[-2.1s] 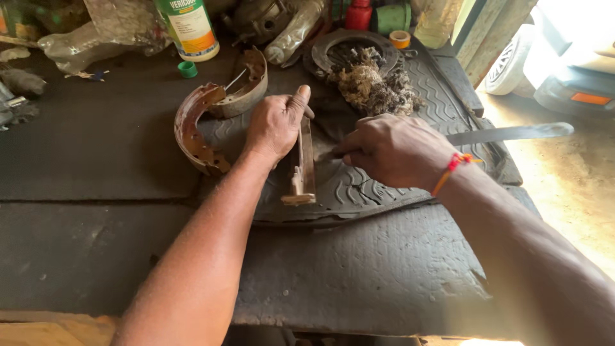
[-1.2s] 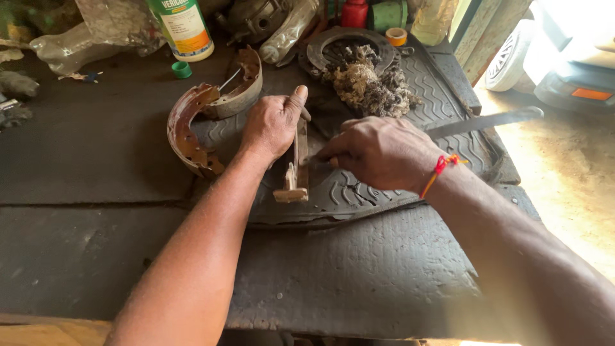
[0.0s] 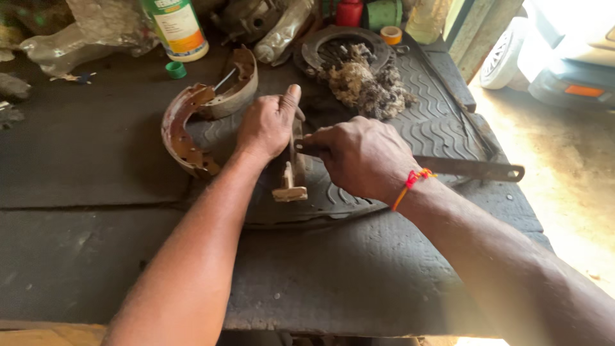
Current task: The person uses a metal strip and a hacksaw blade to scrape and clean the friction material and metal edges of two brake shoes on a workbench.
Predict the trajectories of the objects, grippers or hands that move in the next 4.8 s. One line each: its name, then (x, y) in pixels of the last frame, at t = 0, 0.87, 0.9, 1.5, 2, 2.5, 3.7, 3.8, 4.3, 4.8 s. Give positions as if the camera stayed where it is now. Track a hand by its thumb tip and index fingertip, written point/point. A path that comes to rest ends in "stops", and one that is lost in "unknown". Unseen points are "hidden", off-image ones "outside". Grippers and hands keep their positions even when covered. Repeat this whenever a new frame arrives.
curved metal brake shoe: (296, 158) (297, 157) (299, 156) (293, 155) (292, 156) (292, 137) (291, 130) (292, 131) (293, 132) (292, 127)
wide hacksaw blade: (423, 163) (423, 155) (426, 157) (425, 161) (421, 158) (422, 156) (425, 165) (425, 166) (432, 153) (430, 147)
left hand: (295, 86)/(287, 121) (299, 86)/(296, 116) (299, 86)/(294, 115) (292, 85)/(292, 119) (306, 110)/(293, 111) (300, 116)/(285, 88) (295, 97)/(284, 77) (299, 97)/(287, 74) (304, 105)/(287, 60) (300, 100)/(286, 60)
right hand: (323, 150)/(301, 140) (335, 146)/(310, 130) (334, 146)/(309, 131) (326, 150)/(303, 136) (329, 146)/(304, 133) (334, 153)/(303, 133) (334, 157)/(302, 141) (332, 159)/(301, 146) (327, 163)/(310, 157) (330, 156)/(314, 145)

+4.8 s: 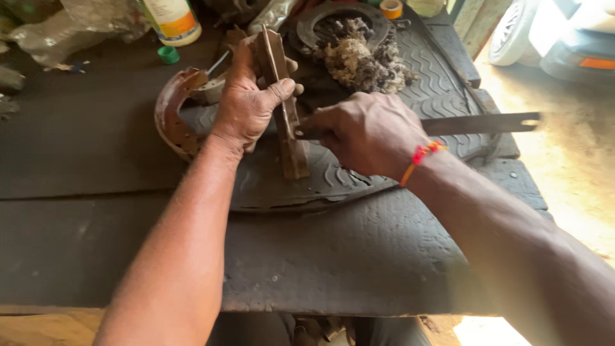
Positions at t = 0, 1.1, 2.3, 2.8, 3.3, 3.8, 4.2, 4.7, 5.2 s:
curved metal brake shoe: (286, 111) (284, 112) (280, 112) (291, 120) (288, 130) stops
wide hacksaw blade: (430, 126) (443, 130) (436, 140) (431, 133) (448, 137) (432, 138) (422, 132) (430, 135) (424, 128)
left hand: (294, 83)/(276, 40) (291, 84)/(277, 44) (288, 81)/(272, 46) (295, 79)/(290, 68) (292, 74)/(283, 61) (302, 80)/(293, 60) (305, 86)/(291, 59) stops
right hand: (325, 140)/(309, 130) (329, 160)/(310, 147) (318, 153)/(307, 151) (314, 148)/(302, 141) (326, 125)/(314, 102) (326, 138)/(304, 125) (319, 147)/(294, 133) stops

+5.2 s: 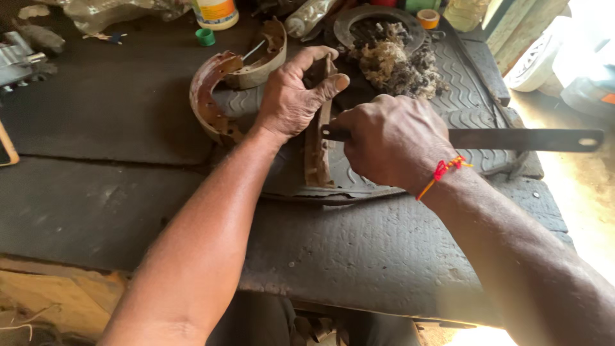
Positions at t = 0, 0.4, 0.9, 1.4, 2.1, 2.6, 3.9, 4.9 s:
wide hacksaw blade: (462, 138) (464, 145) (472, 144) (472, 146) (468, 147) (456, 151) (464, 150) (474, 142)
left hand: (349, 84)/(334, 53) (345, 82)/(333, 54) (336, 71)/(327, 47) (338, 72)/(328, 47) (340, 72)/(331, 45) (337, 70)/(327, 51) (339, 68)/(331, 81) (336, 72)/(327, 84)
right hand: (356, 144)/(333, 131) (351, 145)/(330, 136) (360, 150)/(341, 137) (356, 155)/(341, 141) (353, 152)/(333, 140) (352, 144)/(331, 132) (359, 138)/(336, 126) (362, 126)/(343, 114)

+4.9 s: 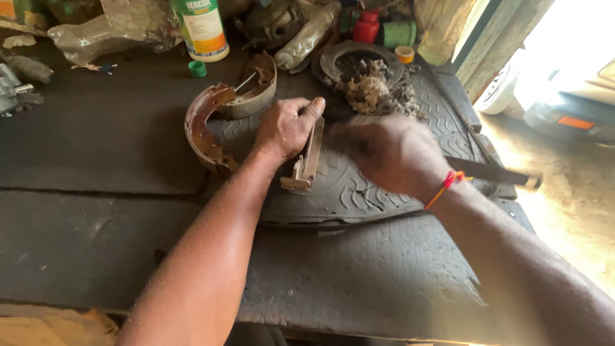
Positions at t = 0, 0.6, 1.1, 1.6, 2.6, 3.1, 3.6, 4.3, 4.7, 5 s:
wide hacksaw blade: (454, 165) (435, 162) (434, 174) (431, 190) (431, 174) (444, 184) (445, 176) (439, 160) stops
left hand: (325, 101)/(316, 111) (326, 102)/(320, 104) (329, 103)/(326, 105) (328, 101)/(326, 103) (329, 104)/(326, 103) (330, 105)/(326, 108) (333, 112)/(327, 117) (336, 113)/(323, 131) stops
right hand: (351, 151)/(333, 140) (344, 151)/(330, 136) (342, 164)/(327, 150) (339, 178)/(321, 162) (339, 171)/(322, 152) (342, 158)/(328, 138) (356, 163)/(347, 147) (359, 162)/(342, 143) (358, 168)/(341, 147) (357, 165)/(341, 150)

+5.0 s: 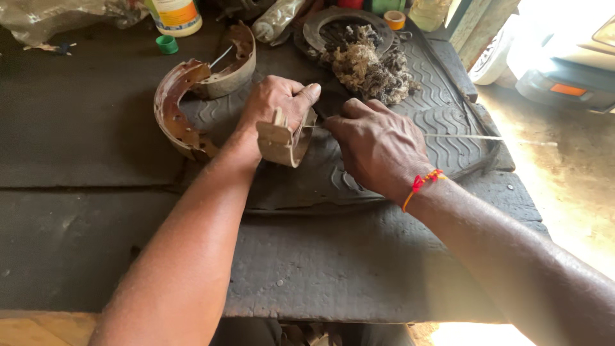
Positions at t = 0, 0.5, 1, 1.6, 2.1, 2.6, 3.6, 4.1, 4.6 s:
curved metal brake shoe: (298, 142) (294, 147) (289, 150) (290, 152) (286, 152) (290, 153) (298, 146) (299, 151) (301, 140)
wide hacksaw blade: (434, 136) (421, 152) (436, 127) (422, 122) (423, 129) (425, 136) (439, 135) (434, 134) (412, 97)
left hand: (321, 86)/(310, 106) (321, 89)/(312, 111) (318, 82)/(320, 94) (320, 87)/(321, 93) (323, 89)/(323, 98) (323, 88)/(323, 95) (311, 67)/(318, 75) (336, 107)/(332, 105) (326, 86)/(332, 84)
right hand: (346, 146)/(328, 130) (329, 164)/(310, 150) (348, 139)/(331, 126) (333, 142)/(317, 135) (332, 155)/(313, 145) (330, 145)/(318, 139) (339, 136)/(331, 129) (351, 151)/(330, 138) (333, 142)/(320, 139)

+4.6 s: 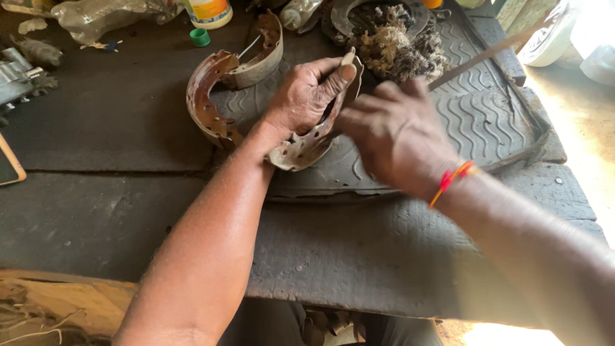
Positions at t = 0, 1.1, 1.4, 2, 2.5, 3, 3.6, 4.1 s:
curved metal brake shoe: (325, 130) (329, 119) (325, 118) (328, 108) (328, 122) (328, 110) (320, 110) (327, 111)
wide hacksaw blade: (442, 80) (443, 81) (428, 80) (415, 84) (445, 84) (459, 135) (457, 149) (461, 155)
left hand: (349, 73)/(356, 71) (344, 60)/(345, 55) (344, 59)/(340, 45) (341, 61)/(343, 53) (338, 70)/(339, 41) (337, 55)/(333, 36) (333, 61)/(328, 34) (336, 58)/(325, 29)
right hand: (356, 131)/(343, 129) (351, 135)/(338, 131) (350, 144)/(333, 137) (337, 155)/(313, 147) (361, 143)/(340, 133) (355, 134)/(341, 122) (348, 150)/(336, 141) (340, 153)/(326, 148)

